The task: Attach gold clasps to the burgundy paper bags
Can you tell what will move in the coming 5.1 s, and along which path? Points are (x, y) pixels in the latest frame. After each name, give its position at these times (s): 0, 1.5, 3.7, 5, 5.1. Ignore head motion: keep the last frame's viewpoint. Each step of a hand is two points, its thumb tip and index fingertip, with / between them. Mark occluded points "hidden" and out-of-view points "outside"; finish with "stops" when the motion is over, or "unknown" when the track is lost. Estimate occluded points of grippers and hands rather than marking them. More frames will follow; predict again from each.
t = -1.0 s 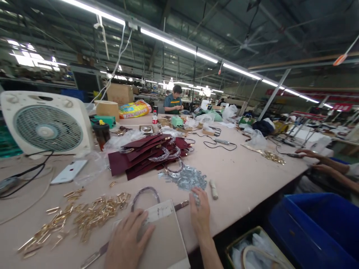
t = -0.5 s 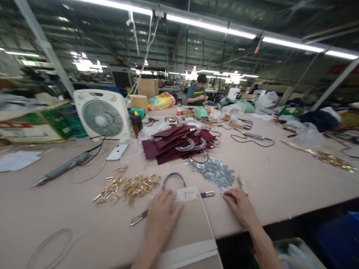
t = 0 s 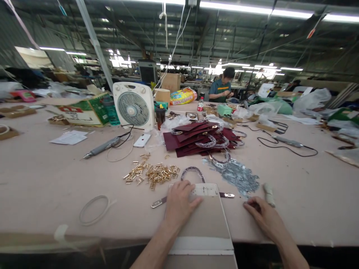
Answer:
small silver backing plate: (246, 203) (191, 192) hidden hidden hidden
left hand: (200, 199)/(196, 187) (198, 197)/(195, 187) (220, 204)/(214, 192) (219, 200)/(214, 192) (219, 201)/(214, 191)
right hand: (245, 204)/(246, 204) (196, 191)/(193, 191) unknown

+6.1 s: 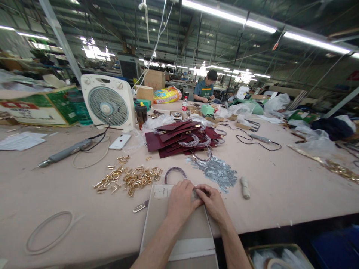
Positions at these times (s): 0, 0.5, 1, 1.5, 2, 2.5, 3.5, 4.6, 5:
small silver backing plate: hidden hidden hidden hidden hidden (214, 180) (224, 177) (160, 191) (159, 195)
left hand: (201, 200)/(196, 191) (197, 197)/(195, 191) (200, 198)/(197, 189) (199, 199)/(197, 189) (200, 199)/(197, 190) (199, 199)/(197, 190) (160, 203)/(161, 194) (158, 198)/(157, 200) (164, 204)/(161, 195)
right hand: (197, 190)/(194, 189) (197, 190)/(195, 189) (225, 186)/(222, 184) (222, 182)/(220, 178) (216, 180)/(214, 179) (215, 180)/(214, 181) (223, 179)/(224, 176) (161, 189)/(159, 188) (161, 192)/(160, 192)

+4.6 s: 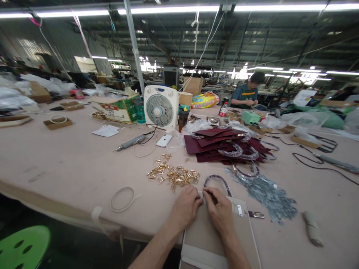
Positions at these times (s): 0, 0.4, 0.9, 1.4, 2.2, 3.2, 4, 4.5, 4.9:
grey cylindrical pressing tool: (313, 228) (313, 228) (313, 228) (313, 228) (313, 228) (310, 224) (276, 219) (266, 219) (259, 219)
left hand: (201, 200)/(201, 202) (208, 209)/(204, 198) (204, 205)/(204, 198) (202, 206)/(203, 197) (204, 208)/(205, 198) (218, 219)/(223, 208) (250, 240)/(250, 217) (254, 236)/(249, 212) (253, 235)/(248, 211)
right hand: (206, 193)/(203, 190) (206, 196)/(204, 195) (202, 196)/(200, 197) (201, 196)/(200, 196) (205, 199)/(201, 196) (313, 228)/(322, 219) (289, 203)/(282, 205) (297, 212)/(282, 219) (280, 215)/(267, 220)

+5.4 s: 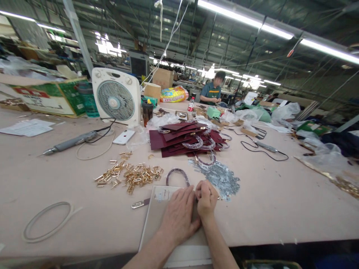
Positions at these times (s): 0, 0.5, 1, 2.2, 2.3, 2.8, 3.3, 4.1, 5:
grey cylindrical pressing tool: (204, 195) (210, 193) (203, 182) (205, 196) (204, 197) (204, 199) (192, 193) (182, 196) (187, 187)
left hand: (201, 217)/(199, 192) (203, 213)/(195, 189) (203, 212)/(195, 188) (202, 211)/(196, 189) (202, 212)/(195, 189) (181, 203)/(184, 197) (177, 199)/(182, 194) stops
right hand: (205, 183)/(199, 194) (220, 183)/(213, 191) (205, 165)/(201, 174) (205, 180)/(204, 193) (209, 183)/(205, 195) (213, 187)/(206, 195) (204, 178)/(195, 188) (188, 192)/(180, 200) (198, 167)/(193, 176)

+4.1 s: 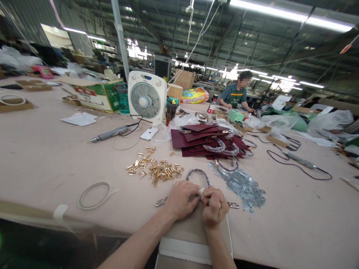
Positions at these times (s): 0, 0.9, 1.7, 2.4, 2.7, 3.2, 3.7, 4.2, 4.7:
grey cylindrical pressing tool: (209, 197) (213, 189) (206, 188) (208, 191) (208, 192) (205, 198) (201, 194) (207, 188) (201, 190)
left hand: (199, 200)/(203, 198) (201, 201)/(203, 197) (199, 199)/(201, 196) (203, 204)/(206, 194) (203, 205)/(205, 194) (202, 205)/(204, 196) (199, 203)/(201, 200) (205, 209)/(202, 191) (201, 207)/(201, 195)
right hand: (214, 194)/(205, 200) (224, 171)/(218, 179) (210, 172)/(205, 181) (213, 177)/(208, 189) (216, 178)/(211, 191) (214, 186)/(208, 198) (201, 182)/(197, 195) (215, 173)/(208, 183) (202, 174)/(199, 186)

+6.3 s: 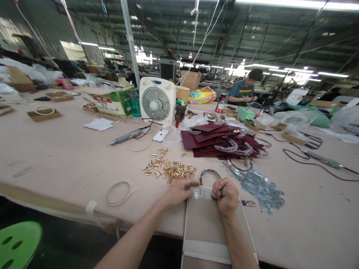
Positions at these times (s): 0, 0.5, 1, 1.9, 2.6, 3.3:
grey cylindrical pressing tool: (219, 193) (211, 192) (201, 194) (215, 187) (199, 187) (202, 188)
left hand: (191, 195)/(201, 185) (195, 195)/(201, 188) (195, 195)/(203, 191) (206, 208)/(200, 188) (203, 205)/(201, 190) (203, 204)/(201, 192)
right hand: (227, 182)/(220, 190) (219, 176)/(213, 184) (204, 184)/(198, 193) (227, 172)/(221, 179) (196, 171)/(195, 180) (201, 174)/(201, 186)

